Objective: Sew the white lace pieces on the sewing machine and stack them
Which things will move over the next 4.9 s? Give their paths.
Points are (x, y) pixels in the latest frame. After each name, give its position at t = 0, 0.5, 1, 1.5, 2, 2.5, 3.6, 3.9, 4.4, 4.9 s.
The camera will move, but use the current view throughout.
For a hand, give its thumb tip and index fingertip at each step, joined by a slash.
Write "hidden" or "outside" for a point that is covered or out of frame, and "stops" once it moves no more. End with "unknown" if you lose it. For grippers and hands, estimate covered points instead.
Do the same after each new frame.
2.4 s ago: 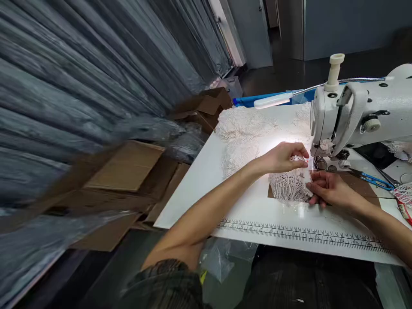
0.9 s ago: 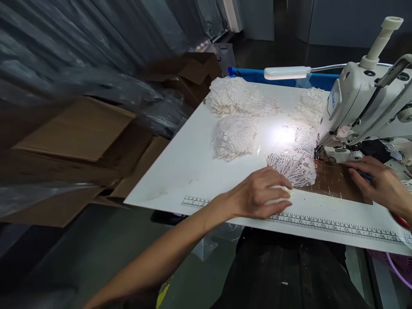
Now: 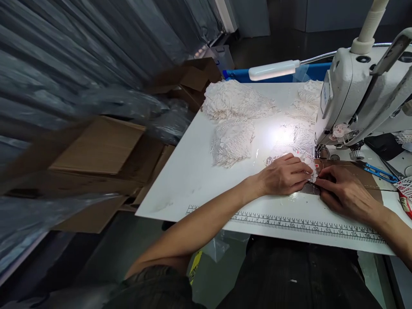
left hand: (307, 178)/(308, 179) (307, 177)/(306, 178) (310, 184)/(306, 175) (308, 177)/(307, 164) (307, 175)/(307, 164) (308, 177)/(308, 165) (309, 174)/(310, 165) (306, 169)/(305, 163) (311, 181)/(311, 166) (310, 173)/(310, 163)
right hand: (322, 188)/(311, 183) (334, 175)/(321, 169) (325, 186)/(310, 178) (324, 187)/(311, 178) (324, 186)/(311, 177) stops

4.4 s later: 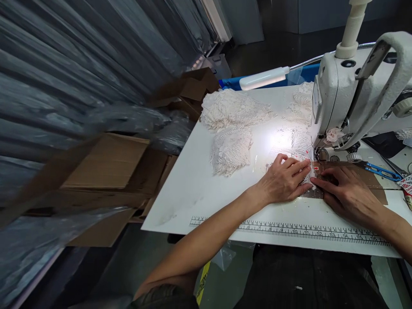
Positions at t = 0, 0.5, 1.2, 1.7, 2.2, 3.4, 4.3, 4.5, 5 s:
white lace piece: (299, 177) (299, 173) (298, 168) (297, 167) (296, 166) (297, 163) stops
left hand: (312, 185)/(310, 169) (310, 176)/(309, 166) (309, 170)/(312, 163) stops
right hand: (326, 189)/(311, 180) (324, 187)/(311, 178) (328, 178)/(318, 172) (327, 179)/(316, 174) (325, 179)/(313, 175) (326, 178)/(314, 172) (330, 174)/(316, 164) (326, 176)/(313, 170) (325, 177)/(313, 171)

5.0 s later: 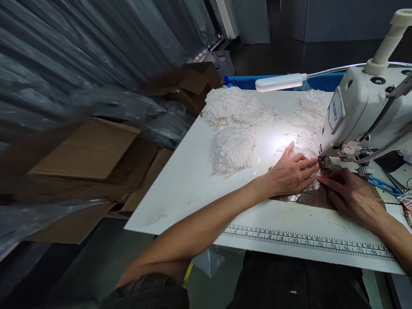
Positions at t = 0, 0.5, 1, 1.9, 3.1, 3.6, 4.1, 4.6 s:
white lace piece: (300, 167) (299, 165) (297, 164) (300, 155) (301, 152) (301, 154) (300, 152) (296, 146)
blue thread snips: (382, 185) (382, 185) (382, 185) (382, 185) (382, 185) (379, 184) (356, 182) hidden
left hand: (316, 178)/(318, 170) (317, 178)/(318, 167) (318, 177)/(314, 174) (315, 168)/(314, 161) (319, 173)/(315, 175) (318, 177)/(317, 177) (319, 172)/(321, 170) (314, 166)/(315, 152)
right hand: (329, 186)/(317, 179) (331, 187)/(317, 180) (330, 187)/(318, 178) (341, 177)/(332, 169) (334, 186)/(321, 179) (369, 181)/(364, 175) (349, 183)/(354, 182) (323, 169)/(327, 169)

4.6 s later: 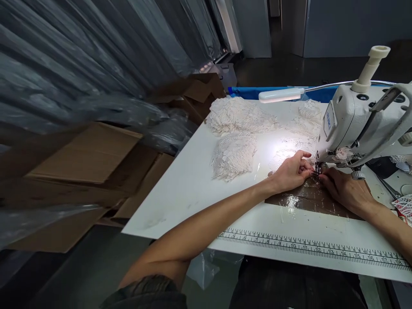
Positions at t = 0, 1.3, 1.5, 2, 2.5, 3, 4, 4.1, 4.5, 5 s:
left hand: (311, 171)/(312, 158) (308, 173)/(313, 156) (311, 173)/(313, 156) (314, 179)/(317, 161) (311, 180)/(309, 181) (313, 178)/(312, 181) (311, 180)/(311, 183) (311, 182)/(312, 183) (311, 183)/(311, 181) (310, 184)/(313, 174)
right hand: (320, 175)/(324, 175) (317, 172)/(323, 174) (317, 170)/(322, 175) (319, 177)/(320, 178) (345, 178)/(339, 177) (329, 185)/(317, 177) (328, 187)/(315, 180) (328, 187)/(315, 179) (324, 185)/(315, 177) (326, 183)/(319, 174)

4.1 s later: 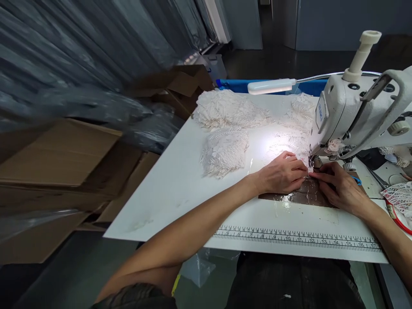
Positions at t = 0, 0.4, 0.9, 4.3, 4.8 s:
white lace piece: (290, 149) (289, 147) (290, 146) (299, 144) (299, 144)
white lace piece: hidden hidden hidden (286, 203) (297, 203)
left hand: (304, 176)/(305, 177) (304, 177)/(304, 175) (303, 178)/(307, 168) (291, 189)/(285, 183) (297, 167)/(301, 160)

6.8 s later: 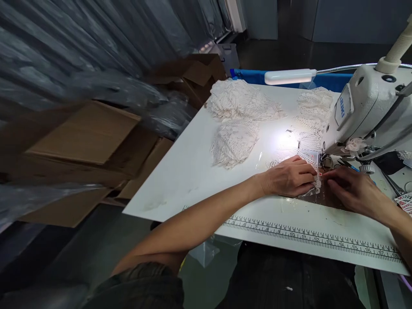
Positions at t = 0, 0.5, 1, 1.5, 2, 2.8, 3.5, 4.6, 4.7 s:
white lace piece: (301, 174) (300, 173) (300, 173) (301, 173) (301, 175) (302, 168) stops
left hand: (314, 183)/(311, 183) (316, 181)/(315, 182) (315, 182)/(315, 183) (316, 183)/(316, 182) (316, 181)/(316, 171) (315, 176)/(318, 169) (312, 172)/(317, 168) (314, 175)/(317, 168) (315, 175)/(317, 168)
right hand: (329, 182)/(320, 180) (330, 181)/(319, 171) (329, 182)/(317, 171) (329, 187)/(318, 181) stops

